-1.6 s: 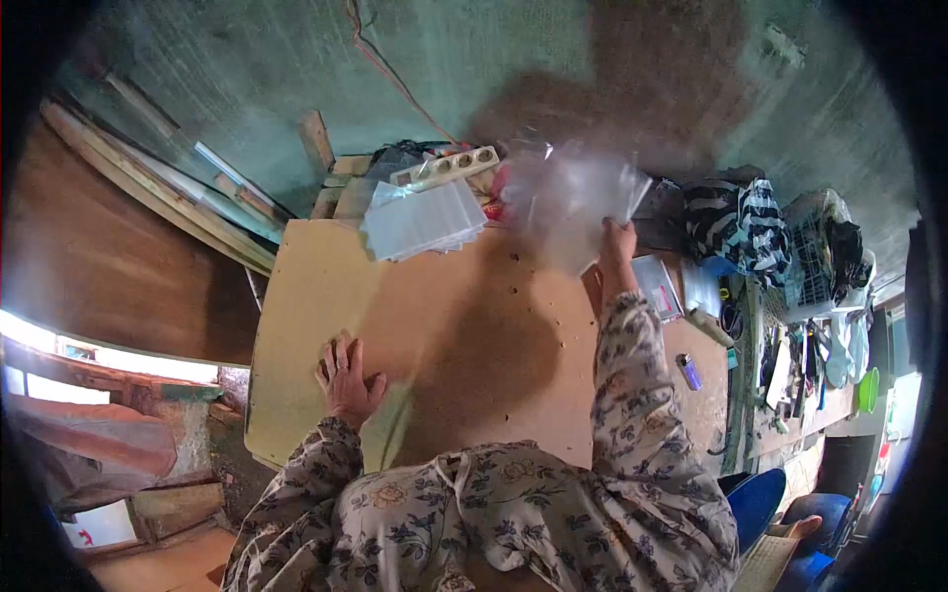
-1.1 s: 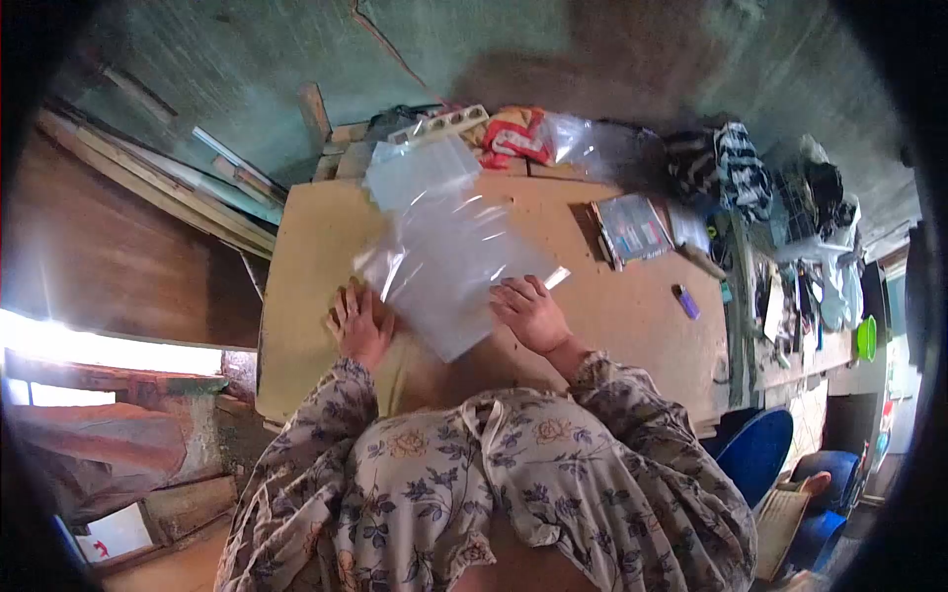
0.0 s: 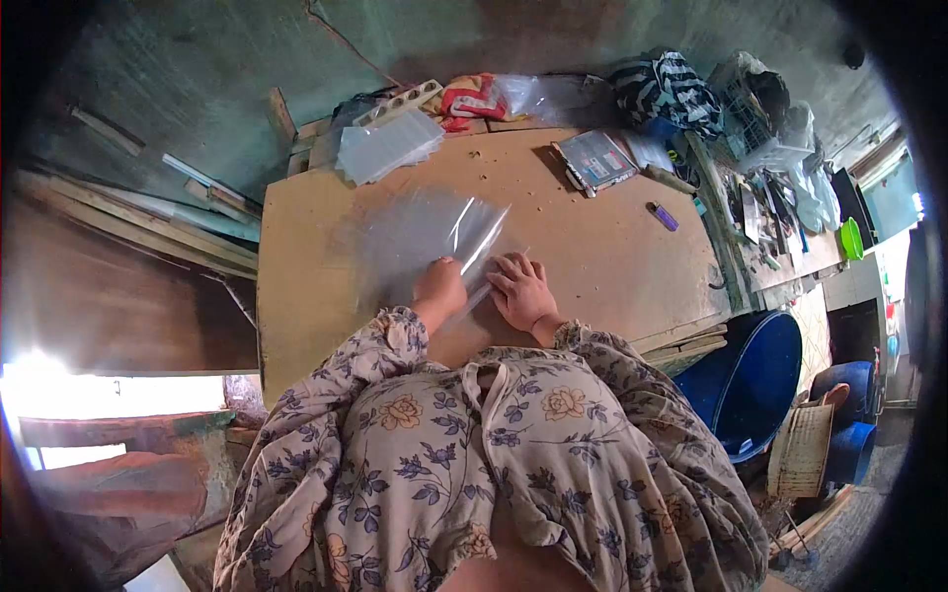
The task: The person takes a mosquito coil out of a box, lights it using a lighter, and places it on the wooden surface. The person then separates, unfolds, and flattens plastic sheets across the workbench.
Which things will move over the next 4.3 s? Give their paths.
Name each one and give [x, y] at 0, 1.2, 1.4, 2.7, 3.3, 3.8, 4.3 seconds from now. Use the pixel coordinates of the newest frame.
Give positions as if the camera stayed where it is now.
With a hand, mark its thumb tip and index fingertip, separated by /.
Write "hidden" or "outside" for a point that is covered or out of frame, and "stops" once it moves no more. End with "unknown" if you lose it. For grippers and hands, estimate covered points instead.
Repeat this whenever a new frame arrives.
single clear plastic sheet: hidden hidden hidden hidden [353, 241] [321, 277] [321, 277]
left hand: [457, 282]/[455, 272] [433, 318]/[421, 263] [439, 312]/[423, 263] [452, 293]/[432, 245] [350, 263]/[348, 260] [425, 279]/[402, 237] [401, 254]/[400, 253]
right hand: [497, 293]/[492, 275] [557, 289]/[569, 263] stops

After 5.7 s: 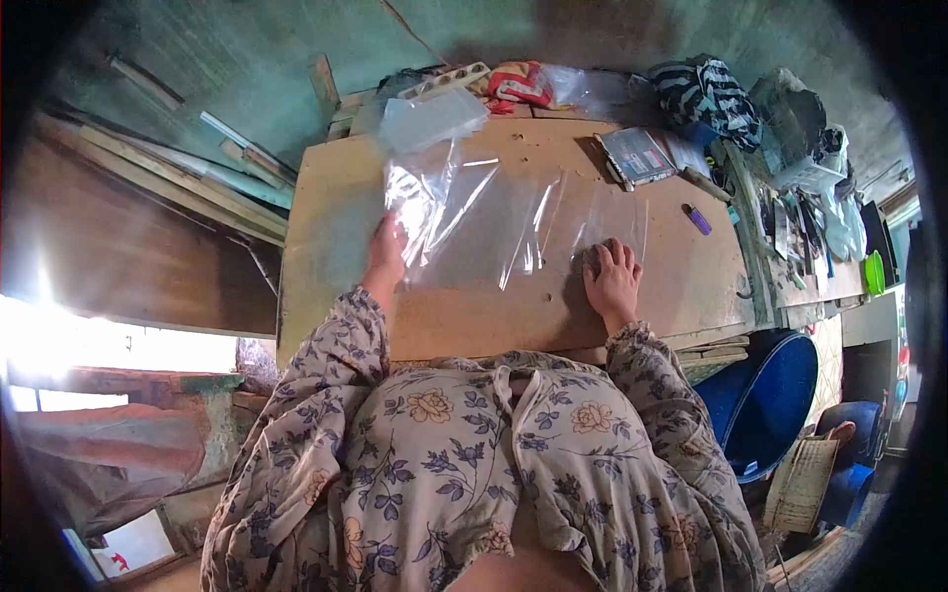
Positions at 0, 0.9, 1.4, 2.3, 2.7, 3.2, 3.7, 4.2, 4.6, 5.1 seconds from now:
stack of large clear plastic sheets: [477, 232] [477, 232] [477, 232] [433, 227] [426, 223] [405, 231] [411, 236] [430, 233] stops
single clear plastic sheet: [603, 232] [603, 232] [603, 232] [603, 232] [603, 232] [603, 232] [603, 232] [595, 241] [588, 248] [681, 159]
single clear plastic sheet: [427, 192] [437, 179] [470, 224] hidden hidden hidden hidden hidden hidden hidden
left hand: [386, 212]/[397, 212] [413, 233]/[425, 235] [453, 253]/[454, 245] [351, 244]/[319, 241] [441, 283]/[430, 242] [433, 283]/[429, 260] [432, 284]/[429, 264] [441, 291]/[428, 260] [442, 289]/[428, 259] [462, 265]/[454, 231]
right hand: [591, 268]/[603, 246] [432, 214]/[466, 186] [466, 203]/[490, 180] [536, 219]/[550, 208] [499, 231]/[503, 198] [447, 193]/[439, 155] [451, 217]/[436, 172] [483, 172]/[484, 145] [604, 223]/[611, 200] [678, 173]/[683, 165]

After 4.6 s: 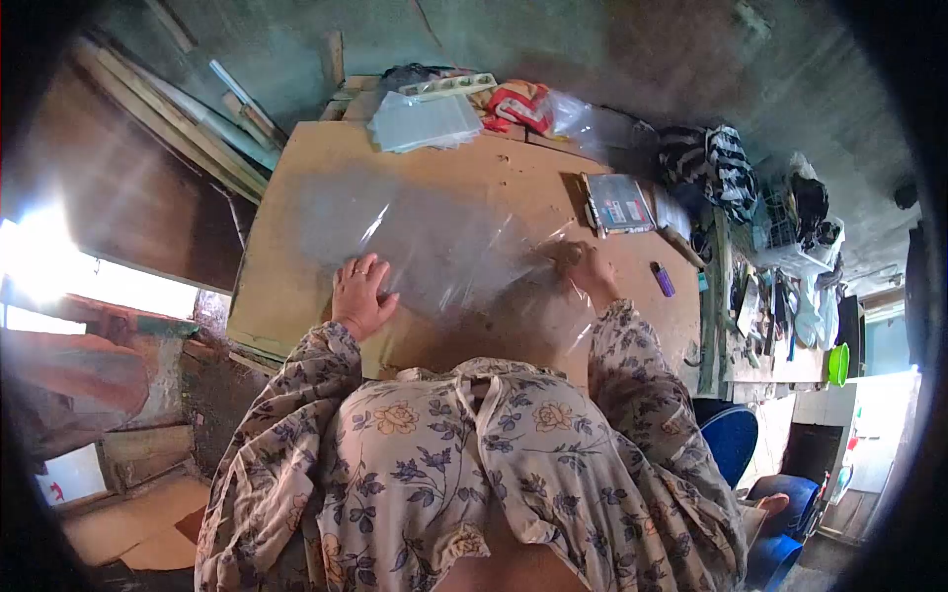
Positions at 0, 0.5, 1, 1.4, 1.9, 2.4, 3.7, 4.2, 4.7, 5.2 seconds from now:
stack of large clear plastic sheets: [407, 237] [407, 237] [407, 237] [407, 237] [407, 237] [375, 240] [424, 251] [461, 250] [479, 219] [390, 210]
single clear plastic sheet: [541, 289] [653, 241] [475, 247] [393, 234] [387, 238] [379, 237] hidden hidden hidden hidden
left hand: [392, 297]/[385, 266] [414, 280]/[413, 246] [421, 204]/[425, 199] [309, 214]/[310, 218] [302, 225]/[299, 225] [297, 235]/[286, 230] [373, 262]/[359, 255] [416, 230]/[437, 246] [397, 190]/[405, 185] [371, 111]/[391, 103]
right hand: [566, 265]/[580, 243] [646, 239]/[655, 232] [508, 211]/[511, 189] [479, 200]/[477, 188] [500, 224]/[494, 218] [434, 242]/[430, 208] [467, 254]/[467, 253] [497, 228]/[478, 216] [517, 215]/[517, 186] [487, 203]/[431, 220]

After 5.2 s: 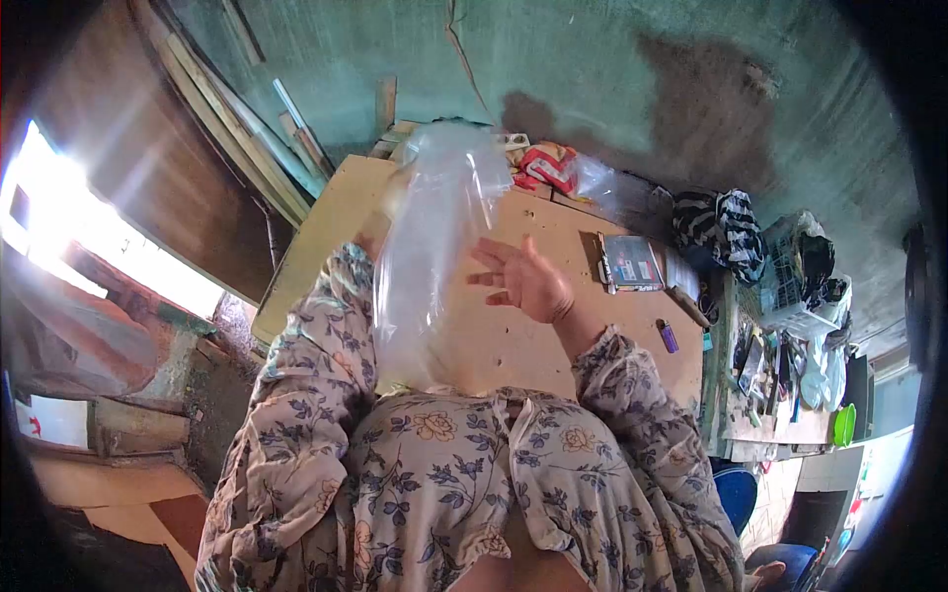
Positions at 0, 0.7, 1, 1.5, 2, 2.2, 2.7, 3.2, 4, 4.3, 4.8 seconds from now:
stack of large clear plastic sheets: [432, 244] [530, 188] [501, 223] [517, 188] [518, 270] [519, 247] [490, 284] [476, 296] [419, 272] [419, 268] [384, 234]
thin stack of small plastic bags: hidden hidden hidden hidden hidden hidden hidden hidden [459, 172] [475, 171] [531, 304]
left hand: [425, 158]/[443, 154] [451, 131]/[462, 140] [446, 180]/[449, 170] [449, 195]/[454, 176] [433, 162]/[461, 149] [426, 133]/[443, 137] [412, 229]/[423, 233] [441, 285]/[442, 280] [375, 273]/[366, 265] [375, 275]/[366, 264] [345, 244]/[349, 243]
right hand: [514, 247]/[466, 259] [613, 197]/[608, 171] [559, 219]/[549, 205] [583, 206]/[578, 187] [633, 207]/[623, 191] [647, 177]/[630, 183] [570, 230]/[567, 222] [539, 263]/[543, 258] [478, 184]/[495, 167] [481, 182]/[491, 176] [565, 305]/[569, 294]

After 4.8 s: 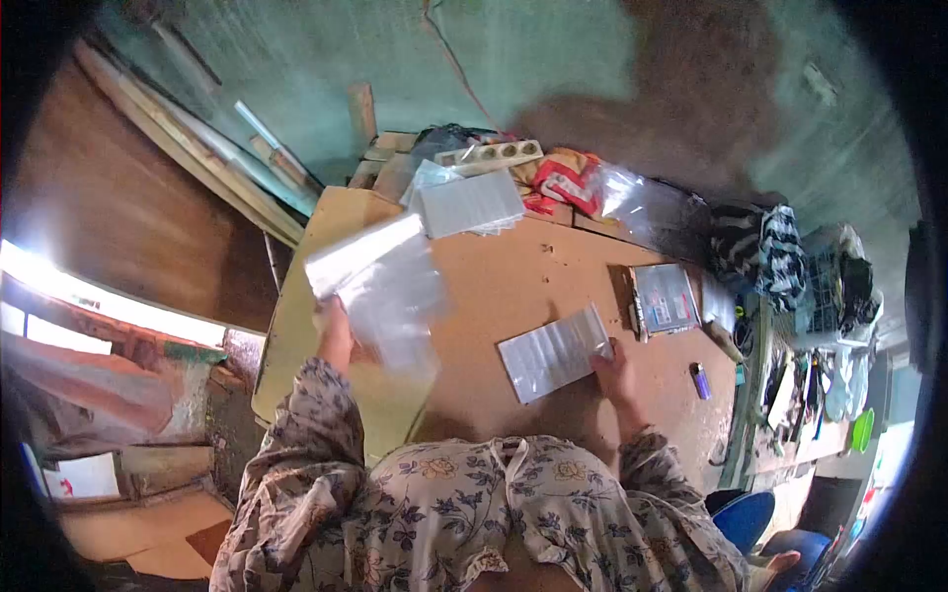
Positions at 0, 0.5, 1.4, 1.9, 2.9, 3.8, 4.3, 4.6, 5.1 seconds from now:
stack of large clear plastic sheets: [381, 289] [356, 255] [354, 248] [354, 244] [346, 188] [389, 196] stops
thick pile of small plastic bags: [468, 203] [468, 203] [502, 204] stops
single clear plastic sheet: hidden hidden hidden [412, 177] [611, 295] [613, 322] [625, 317] [574, 412] [532, 429]
left hand: [339, 298]/[345, 293] [327, 284]/[326, 280] [330, 284]/[325, 280] [333, 284]/[326, 278] [326, 200]/[333, 196] [539, 306]/[544, 295] [556, 328]/[560, 331] [580, 369]/[579, 366] [530, 381]/[527, 379]
right hand: [594, 358]/[598, 343] [503, 274]/[501, 232] [445, 232]/[440, 212] [401, 213]/[403, 199] [644, 278]/[636, 280] [647, 315]/[636, 291] [671, 337]/[664, 309] [624, 356]/[624, 324] [592, 390]/[596, 359]

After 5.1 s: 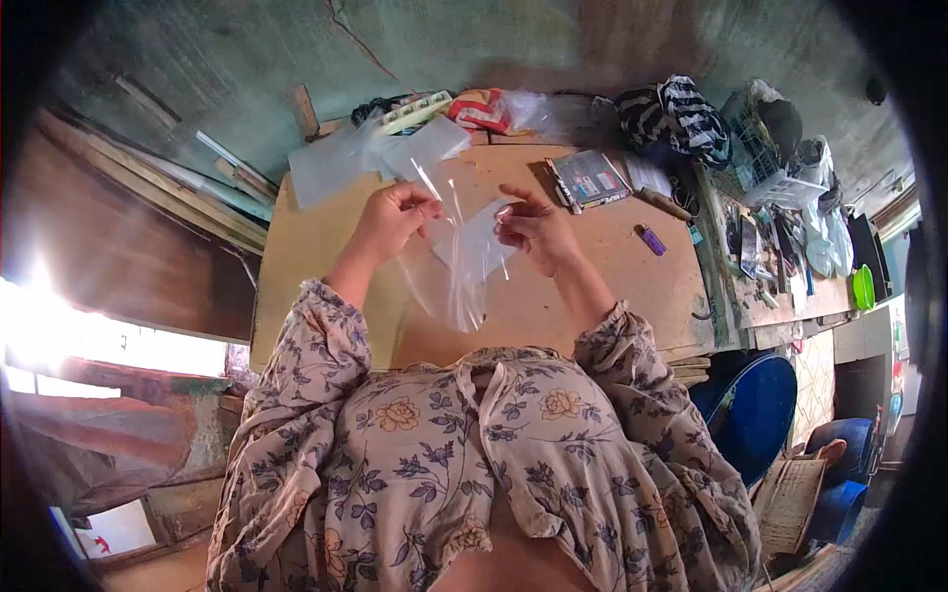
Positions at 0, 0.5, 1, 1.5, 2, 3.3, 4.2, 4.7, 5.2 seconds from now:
thin stack of small plastic bags: [477, 241] [477, 241] [477, 241] [477, 241] [480, 241] [479, 176] stops
single clear plastic sheet: [456, 252] [467, 284] [482, 195] [437, 259] [344, 292] [382, 257] stops
bundle of shiny clear plastic sheets: [548, 114] [548, 114] [548, 114] [548, 114] [548, 114] [548, 114] [555, 105] [549, 110] [551, 77]
left hand: [439, 206]/[439, 210] [467, 253]/[468, 261] [397, 203]/[410, 206] [351, 256]/[353, 271] [298, 282]/[293, 284] [429, 265]/[418, 232] [428, 264]/[418, 232] unknown
right hand: [505, 217]/[500, 193] [488, 243]/[488, 240] [565, 206]/[583, 171] [544, 260]/[543, 244] [504, 242]/[509, 210] [538, 135]/[539, 119] [585, 105]/[588, 104] [546, 125]/[545, 108] [564, 68]/[559, 67]

